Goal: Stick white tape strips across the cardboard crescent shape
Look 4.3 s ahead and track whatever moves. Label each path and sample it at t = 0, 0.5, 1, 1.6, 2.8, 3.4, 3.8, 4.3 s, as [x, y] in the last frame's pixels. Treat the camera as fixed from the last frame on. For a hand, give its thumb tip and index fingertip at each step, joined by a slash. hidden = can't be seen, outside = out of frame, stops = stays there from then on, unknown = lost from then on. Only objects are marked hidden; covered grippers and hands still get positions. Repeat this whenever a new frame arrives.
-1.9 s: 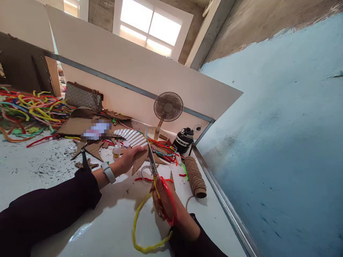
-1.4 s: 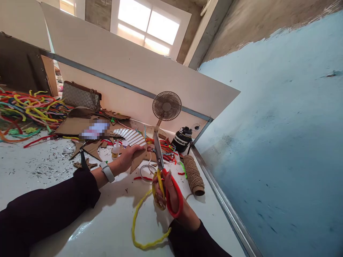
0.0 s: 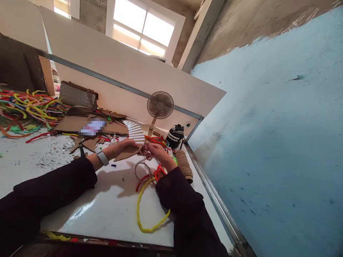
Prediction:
cardboard crescent with white stripes: [136, 133] [135, 135] [142, 131] [144, 139] [146, 140] stops
thin roll of white tape: [143, 171] [147, 168] [149, 164] [146, 169] stops
left hand: [139, 144]/[140, 148] [141, 144]/[144, 147] [143, 146]/[143, 148] [145, 149]/[141, 151] [146, 155]/[144, 154] [142, 152]/[142, 154] [138, 149]/[140, 155] [140, 148]/[141, 156]
right hand: [148, 143]/[145, 151] [155, 146]/[156, 149] [157, 142]/[157, 144] [146, 150]/[146, 152] stops

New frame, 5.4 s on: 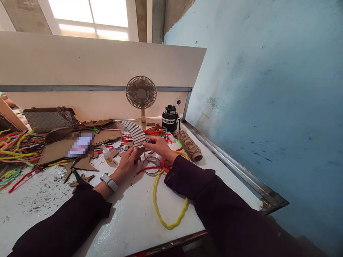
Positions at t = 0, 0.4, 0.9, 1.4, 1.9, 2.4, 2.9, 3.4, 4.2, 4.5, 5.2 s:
cardboard crescent with white stripes: [137, 136] [137, 136] [138, 136] [138, 140] [136, 140] [132, 141] [133, 144] [130, 142] [124, 138] [124, 140] [123, 141]
red and yellow handled scissors: [163, 163] [163, 163] [163, 163] [163, 163] [163, 163] [161, 154] [162, 154] [163, 148] [148, 160] [148, 162] [148, 163]
thin roll of white tape: [152, 166] [151, 166] [152, 165] [151, 165] [139, 162] stops
left hand: [139, 148]/[140, 152] [139, 148]/[141, 151] [137, 148]/[140, 150] [143, 151]/[143, 150] [142, 150]/[142, 148] [141, 150]/[139, 147] [142, 151]/[140, 149] [140, 147]/[136, 147] [135, 140]/[131, 141] [137, 141]/[134, 143] [135, 142]/[134, 142]
right hand: [142, 144]/[147, 146] [141, 145]/[147, 146] [142, 146]/[145, 147] [144, 149]/[146, 150] [145, 139]/[146, 136] [171, 165]/[175, 158] [176, 167]/[176, 158] [170, 152]/[177, 157] [161, 160]/[156, 173] [157, 163]/[156, 174] [157, 167]/[158, 174]

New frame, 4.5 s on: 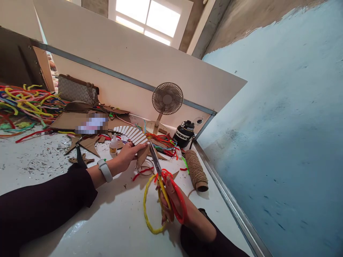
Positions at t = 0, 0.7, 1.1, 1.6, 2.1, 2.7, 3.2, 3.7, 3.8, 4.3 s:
cardboard crescent with white stripes: [136, 137] [135, 138] [134, 137] [135, 137] [137, 137] [145, 136] [144, 133] [143, 125] [141, 123] [128, 113]
red and yellow handled scissors: [160, 175] [158, 175] [157, 175] [161, 171] [172, 165] [165, 168] [175, 167] stops
thin roll of white tape: [145, 166] [145, 166] [145, 166] [145, 166] [145, 169] [142, 168] [145, 168] [140, 177] [132, 177] [141, 167]
left hand: [148, 144]/[143, 144] [146, 144]/[145, 144] [146, 144]/[147, 144] [146, 144]/[147, 144] [148, 144]/[145, 144] [154, 147]/[154, 146] [147, 146]/[152, 145] [138, 134]/[143, 137] [138, 132]/[145, 136] [128, 118]/[134, 119]
right hand: [163, 177]/[155, 187] [162, 181]/[157, 188] [160, 181]/[157, 188] [172, 177]/[156, 184] [170, 170]/[176, 175] [171, 167]/[170, 168] [158, 139]/[147, 154] [151, 163]/[139, 161] [143, 177]/[134, 165] [146, 162]/[139, 158]

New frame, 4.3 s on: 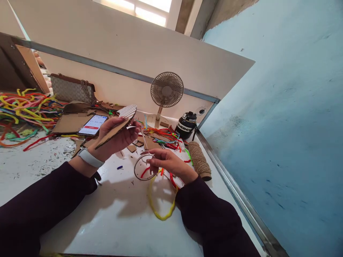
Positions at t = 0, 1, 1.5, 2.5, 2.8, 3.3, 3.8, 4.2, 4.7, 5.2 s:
cardboard crescent with white stripes: [126, 115] [131, 122] [146, 132] [150, 128] [156, 129] [156, 125] [160, 128] stops
thin roll of white tape: [145, 167] [158, 166] [155, 167] [172, 170] [164, 168] stops
left hand: [127, 120]/[133, 121] [133, 127]/[138, 125] [147, 143]/[149, 149] [152, 147]/[154, 146] [155, 149]/[153, 147] [157, 152]/[150, 155] [157, 158]/[155, 154] [150, 150]/[144, 153] [148, 146]/[148, 151] [147, 146]/[146, 152]
right hand: [149, 162]/[143, 157] [158, 165]/[150, 156] [169, 140]/[155, 141] [169, 147]/[171, 151] [164, 150]/[164, 152] [162, 149]/[164, 152] [160, 150]/[161, 152] [160, 147]/[162, 151] stops

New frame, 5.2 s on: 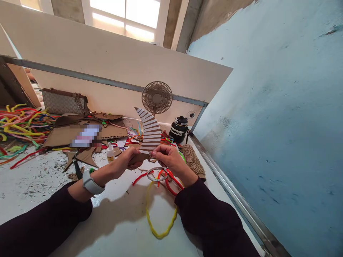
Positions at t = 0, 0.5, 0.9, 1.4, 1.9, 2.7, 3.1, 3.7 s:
cardboard crescent with white stripes: [151, 133] [151, 132] [151, 133] [152, 132] [152, 131] [155, 134] [152, 137] [145, 143]
thin roll of white tape: [157, 174] [158, 175] [158, 174] [159, 173] [166, 173] [163, 169] [162, 170] [159, 171]
left hand: [139, 152]/[138, 159] [140, 151]/[143, 159] [140, 151]/[145, 160] [143, 152]/[142, 158] [143, 154]/[148, 154] [149, 150]/[149, 160] [148, 149]/[150, 163] [150, 159]/[153, 158]
right hand: [150, 152]/[154, 157] [150, 152]/[154, 157] [150, 152]/[153, 156] [149, 152]/[153, 157] [149, 152]/[156, 154] [155, 155]/[150, 151] [159, 152]/[159, 156] [153, 155]/[153, 154]

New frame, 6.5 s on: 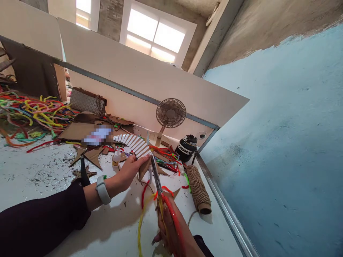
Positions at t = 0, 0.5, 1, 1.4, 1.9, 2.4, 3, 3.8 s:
cardboard crescent with white stripes: [139, 147] [139, 148] [139, 147] [138, 147] [144, 148] [147, 150] [141, 153] [148, 150]
red and yellow handled scissors: hidden [160, 193] [159, 194] [165, 190] [169, 186] [169, 204] stops
thin roll of white tape: [150, 175] [151, 175] [150, 175] [151, 173] [155, 178] [154, 201] [165, 191] [154, 206]
left hand: [150, 155]/[147, 159] [150, 157]/[148, 160] [149, 157]/[147, 158] [148, 155]/[151, 156] [149, 154]/[155, 155] [151, 156]/[157, 157] [145, 155]/[151, 152] [149, 161]/[154, 165]

